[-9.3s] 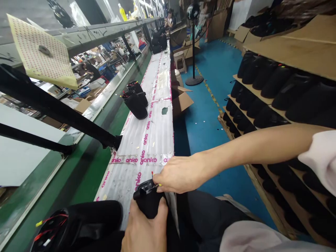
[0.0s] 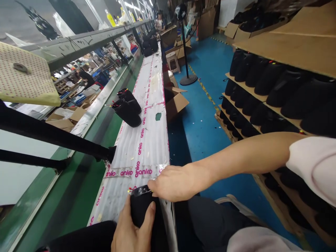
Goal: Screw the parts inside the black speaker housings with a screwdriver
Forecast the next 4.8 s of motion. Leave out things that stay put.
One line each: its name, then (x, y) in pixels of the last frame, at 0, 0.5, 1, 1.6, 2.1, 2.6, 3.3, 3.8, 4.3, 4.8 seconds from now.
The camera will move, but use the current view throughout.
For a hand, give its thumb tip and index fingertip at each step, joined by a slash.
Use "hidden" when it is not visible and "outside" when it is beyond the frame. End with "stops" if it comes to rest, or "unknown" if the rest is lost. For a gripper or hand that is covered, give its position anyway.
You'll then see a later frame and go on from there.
black cylindrical speaker housing: (146, 212) (147, 209) (143, 221) (136, 239) (134, 239) (146, 213) (145, 214) (132, 241) (135, 247) (135, 251)
yellow and black utility knife: (153, 192) (152, 190) (153, 197) hidden hidden (156, 190) (154, 188) (153, 193) (147, 213) (142, 216)
left hand: (149, 201)/(128, 195) (159, 197)/(126, 192) unknown
right hand: (155, 197)/(154, 189) (153, 198)/(153, 189) (154, 205)/(156, 195) (153, 203)/(151, 204) (157, 201)/(152, 206) (157, 193)/(157, 188) (155, 196)/(156, 189) (150, 206)/(149, 194) (147, 216)/(148, 204) (154, 197)/(148, 204)

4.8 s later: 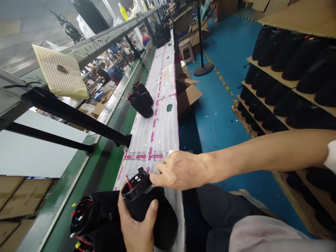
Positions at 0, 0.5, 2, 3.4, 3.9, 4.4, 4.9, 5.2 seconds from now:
black cylindrical speaker housing: (149, 209) (150, 209) (154, 215) (156, 209) (156, 213) (157, 209) (157, 203) (155, 214)
yellow and black utility knife: (154, 185) (154, 187) (157, 188) (161, 187) (160, 183) (162, 183) (166, 179) (161, 174)
left hand: (150, 194)/(125, 184) (154, 195)/(125, 185) (153, 192)/(133, 185) (153, 191)/(133, 184) (153, 193)/(133, 185) (157, 190)/(134, 183) (160, 185)/(134, 182) (153, 195)/(132, 187)
right hand: (164, 172)/(159, 177) (162, 174)/(158, 179) (162, 175)/(160, 179) (159, 191)/(159, 182) (164, 170)/(163, 174) (163, 186)/(165, 178) (173, 174)/(172, 176) (160, 183)/(163, 174)

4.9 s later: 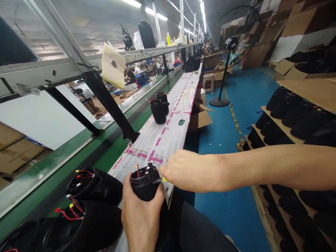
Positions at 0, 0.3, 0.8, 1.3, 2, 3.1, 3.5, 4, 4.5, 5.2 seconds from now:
black cylindrical speaker housing: (149, 197) (145, 207) (145, 206) (147, 203) (141, 202) (145, 189) (148, 188) (149, 189) (150, 186) (135, 173)
yellow and black utility knife: (164, 178) (162, 172) (160, 177) (162, 169) (157, 172) (150, 165) (153, 165) (155, 165) (158, 165) (144, 166)
left hand: (158, 182)/(134, 172) (150, 187)/(131, 175) (150, 187)/(132, 175) (153, 185)/(134, 173) (148, 186)/(124, 174) (142, 174)/(131, 168) (150, 172)/(137, 167) (152, 172)/(138, 167) (156, 173)/(136, 167) (148, 169)/(116, 162)
right hand: (172, 176)/(171, 178) (159, 179)/(163, 173) (162, 165)/(163, 170) (162, 160)/(164, 165) (150, 188)/(140, 166) (151, 162)/(152, 162) (157, 158)/(155, 161) (158, 159)/(157, 162) (161, 158)/(162, 161) (139, 177)/(140, 164)

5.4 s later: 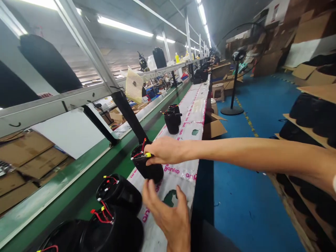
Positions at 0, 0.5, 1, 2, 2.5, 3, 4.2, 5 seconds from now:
black cylindrical speaker housing: (148, 165) (134, 172) (133, 165) stops
black cylindrical speaker housing: (172, 123) (172, 123) (170, 123) (166, 196) (167, 196) (167, 196) (170, 192) (167, 194)
yellow and black utility knife: (148, 155) (131, 157) (169, 116) (177, 171) (175, 176) (176, 177) (178, 173) (177, 175)
left hand: (172, 184)/(150, 179) (181, 191)/(175, 184) (183, 191)/(177, 183) (169, 179)/(156, 175) (170, 179)/(156, 176) (170, 180)/(153, 174) (175, 176)/(156, 170) (173, 178)/(154, 172)
right hand: (147, 166)/(150, 156) (127, 163)/(128, 153) (168, 121)/(170, 117) (178, 176)/(177, 172) (175, 177)/(178, 173) (180, 170)/(179, 171) (182, 167)/(180, 169) (176, 177)/(177, 172)

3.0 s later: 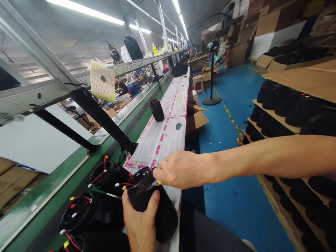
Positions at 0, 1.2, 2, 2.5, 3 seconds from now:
black cylindrical speaker housing: (152, 204) (156, 199) stops
left hand: (153, 187)/(135, 182) (158, 181)/(139, 178) (156, 185)/(137, 180) (160, 184)/(135, 178) (162, 183)/(135, 179)
right hand: (163, 174)/(162, 175) (165, 169)/(164, 172) (158, 183)/(160, 176) (160, 184)/(163, 177) (163, 183)/(166, 177)

